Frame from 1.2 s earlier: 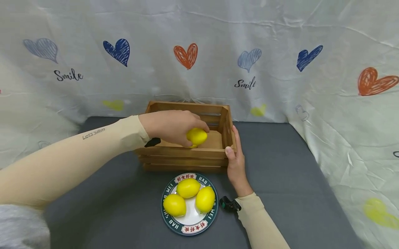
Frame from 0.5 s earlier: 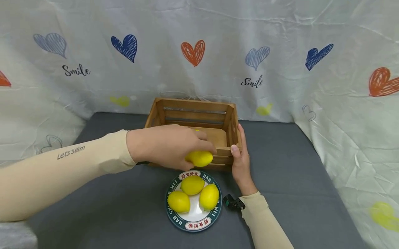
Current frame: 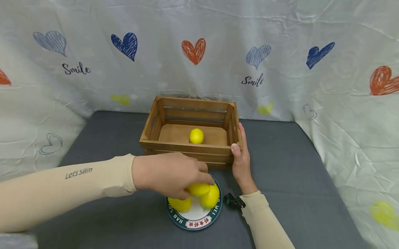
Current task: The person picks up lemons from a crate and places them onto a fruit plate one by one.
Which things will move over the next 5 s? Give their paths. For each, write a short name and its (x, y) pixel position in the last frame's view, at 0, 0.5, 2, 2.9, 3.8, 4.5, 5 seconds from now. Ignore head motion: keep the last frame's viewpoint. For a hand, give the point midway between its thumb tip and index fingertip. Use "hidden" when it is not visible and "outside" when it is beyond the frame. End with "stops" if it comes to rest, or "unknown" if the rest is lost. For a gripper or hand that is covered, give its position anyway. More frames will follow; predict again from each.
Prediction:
yellow lemon: (198, 188) (201, 208) (199, 221) (192, 220) (191, 212) stops
left hand: (199, 190) (199, 211) (196, 223) (190, 221) (197, 203) (203, 144) (200, 132)

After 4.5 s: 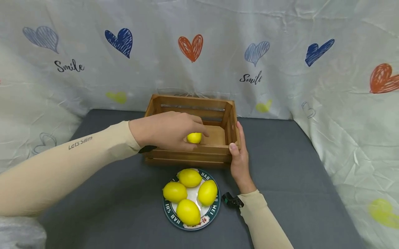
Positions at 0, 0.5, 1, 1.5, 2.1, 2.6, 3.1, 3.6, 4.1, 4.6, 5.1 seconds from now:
yellow lemon: (195, 137) (195, 137) (196, 135) (197, 136) (197, 137) (198, 137) (193, 130) (194, 134) (192, 169) (190, 190) (191, 193)
left hand: (200, 144) (198, 131) (197, 133) (197, 137) (196, 141) (197, 141) (193, 135) (196, 142) (195, 175) (191, 194) (192, 197)

